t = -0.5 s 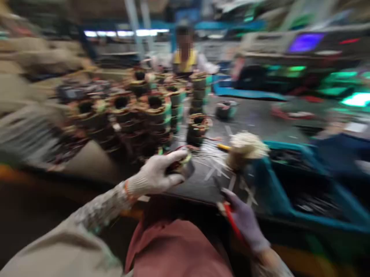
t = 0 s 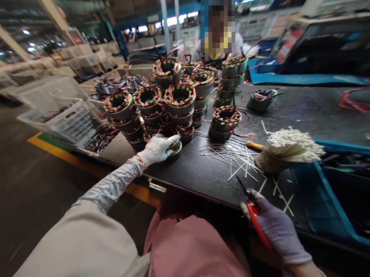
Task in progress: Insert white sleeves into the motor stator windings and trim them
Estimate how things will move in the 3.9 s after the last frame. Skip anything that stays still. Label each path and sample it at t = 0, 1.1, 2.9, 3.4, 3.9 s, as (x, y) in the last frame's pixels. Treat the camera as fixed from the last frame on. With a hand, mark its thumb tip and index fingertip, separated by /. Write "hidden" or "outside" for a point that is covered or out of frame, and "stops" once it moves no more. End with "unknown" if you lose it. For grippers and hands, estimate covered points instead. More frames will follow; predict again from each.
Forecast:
wound motor stator: (172, 145) (166, 139) stops
wound motor stator: (226, 119) (218, 156) (217, 169) (213, 165) (216, 165)
red-handled scissors: (253, 212) (253, 182) stops
left hand: (170, 150)/(176, 136) (218, 180)/(230, 169) (205, 180)/(214, 179) (207, 177)/(216, 173) (211, 177)/(216, 174)
right hand: (244, 200)/(246, 189) (238, 184)/(243, 170) unknown

